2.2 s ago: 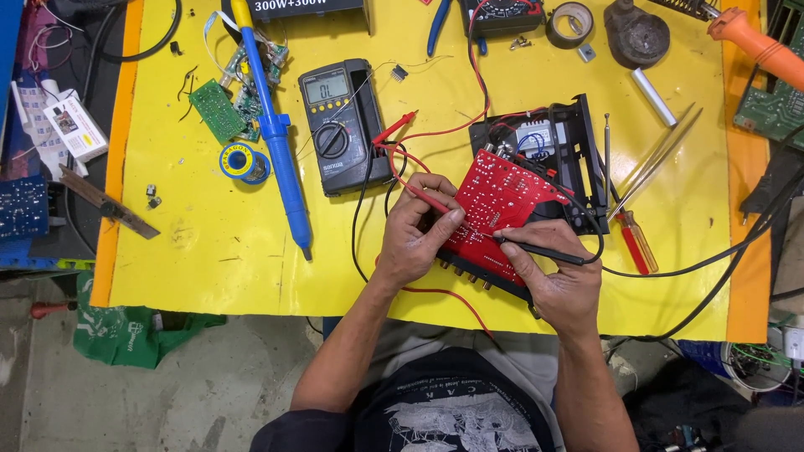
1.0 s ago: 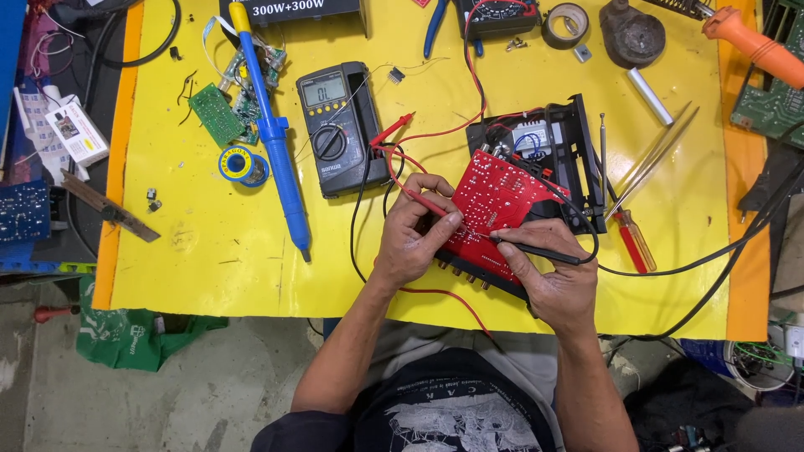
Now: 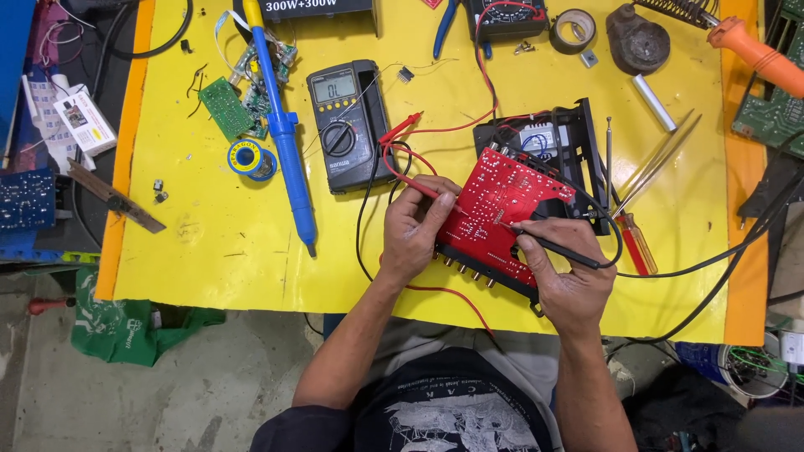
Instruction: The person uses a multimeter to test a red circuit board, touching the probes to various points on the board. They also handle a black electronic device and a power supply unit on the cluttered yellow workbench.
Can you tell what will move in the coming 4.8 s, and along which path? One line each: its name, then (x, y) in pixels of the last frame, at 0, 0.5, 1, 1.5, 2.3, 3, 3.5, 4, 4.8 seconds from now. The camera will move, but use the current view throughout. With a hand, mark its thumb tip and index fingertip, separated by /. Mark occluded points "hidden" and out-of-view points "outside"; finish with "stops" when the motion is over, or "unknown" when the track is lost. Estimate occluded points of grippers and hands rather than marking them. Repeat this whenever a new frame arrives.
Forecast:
red circuit board with black front panel: (500, 216) (500, 216) (500, 216) (500, 216) (503, 225) (500, 225) (500, 225) (482, 231) (427, 220)
red test probe: (427, 191) (429, 186) (432, 186) (433, 185) (424, 217) (442, 254) (383, 203) (420, 231) (405, 171)
black test probe: (562, 250) (566, 269) (575, 271) (572, 267) (507, 283) (535, 232) (389, 196) (432, 222) hidden
left hand: (451, 196)/(455, 195) (451, 194)/(456, 192) (449, 192)/(456, 190) (442, 182)/(448, 186) (433, 221)/(446, 212) (455, 262)/(457, 253) (412, 215)/(413, 205) (433, 238)/(429, 242) (427, 193)/(440, 190)
right hand: (522, 238)/(525, 228) (536, 253)/(540, 242) (545, 260)/(547, 249) (540, 257)/(540, 245) (514, 294)/(533, 261) (543, 262)/(547, 230) (554, 296)/(570, 265) (514, 324)/(545, 316) (407, 330)/(412, 310)

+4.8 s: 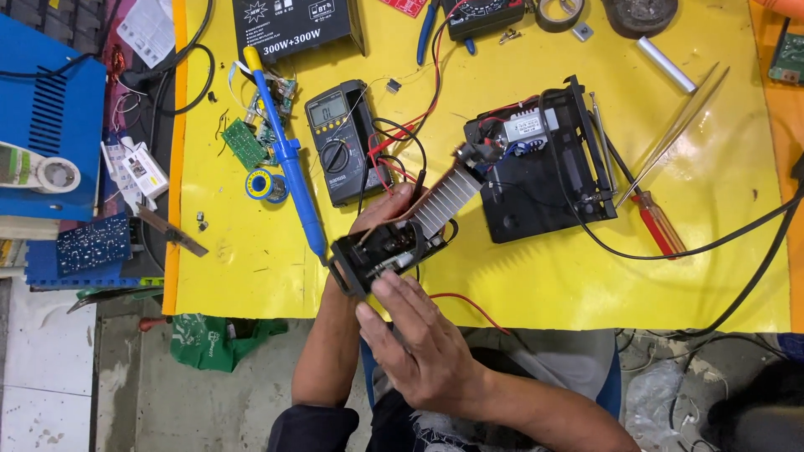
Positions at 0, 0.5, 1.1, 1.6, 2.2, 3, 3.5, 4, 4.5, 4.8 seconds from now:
red circuit board with black front panel: (415, 223) (405, 184) (402, 196) (397, 198) (391, 195) (396, 186) (397, 186) (398, 185) stops
left hand: (406, 199)/(421, 194) (391, 208)/(397, 180) (373, 221)/(377, 206) (365, 221)/(369, 211) (362, 223)/(367, 219) (362, 225)/(368, 228) (365, 219)/(371, 226) (368, 214)/(374, 225) (368, 211)/(374, 225) (384, 170)/(392, 190)
right hand: (371, 329)/(363, 310) (367, 328)/(355, 304) (443, 230)/(426, 217) (438, 234)/(422, 213) (428, 240)/(412, 216) (440, 226)/(425, 200) (448, 221)/(427, 191) (448, 215)/(433, 177) (473, 192)/(477, 168) (469, 178)/(474, 172)

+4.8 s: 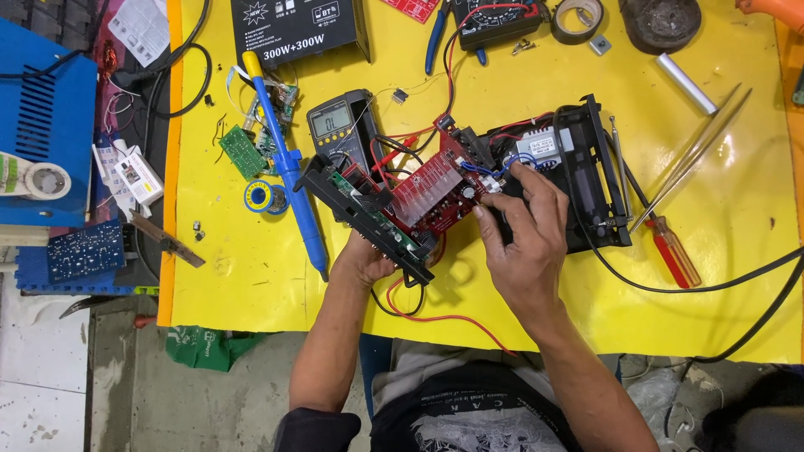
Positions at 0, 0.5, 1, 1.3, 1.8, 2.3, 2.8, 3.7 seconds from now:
red circuit board with black front panel: (404, 198) (409, 199) (427, 213) (431, 212) (427, 218) (434, 233) (477, 251) (496, 254)
red test probe: hidden hidden hidden hidden hidden hidden (407, 243) (346, 190)
black test probe: hidden hidden hidden hidden hidden hidden (441, 242) (364, 189)
left hand: (388, 189)/(396, 211) (387, 192)/(395, 216) (408, 211)/(436, 224) (413, 218)/(435, 221) (420, 217)/(443, 218) (412, 232)/(437, 230) (442, 255)/(444, 238) (359, 199)/(336, 158)
right hand: (478, 207)/(484, 201) (483, 198)/(480, 195) (489, 191)/(485, 188) (489, 191)/(484, 188) (494, 202)/(486, 198) (529, 323)/(508, 248) (555, 345)/(545, 282) (578, 337)/(592, 304)

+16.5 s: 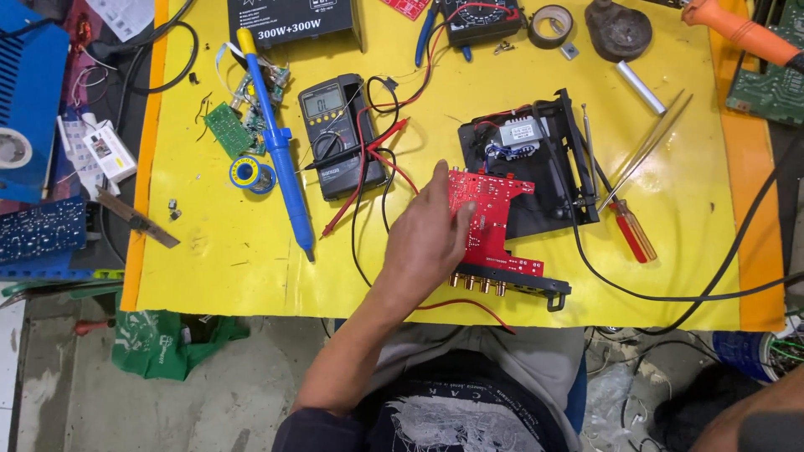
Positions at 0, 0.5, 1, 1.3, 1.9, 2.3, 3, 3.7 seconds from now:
red test probe: (338, 216) (338, 216) (328, 164) (343, 164) (532, 145) (577, 189) (546, 194) (542, 187)
black test probe: (332, 159) (344, 156) (330, 141) (331, 150) (413, 165) (358, 150) (436, 171) (444, 175)
left hand: (470, 205)/(442, 165) (343, 168)/(341, 145) (316, 158)/(327, 149) (326, 154)/(341, 144) (416, 181)/(418, 161) (363, 150)/(377, 144) (450, 177)/(437, 170) (463, 178)/(463, 167)

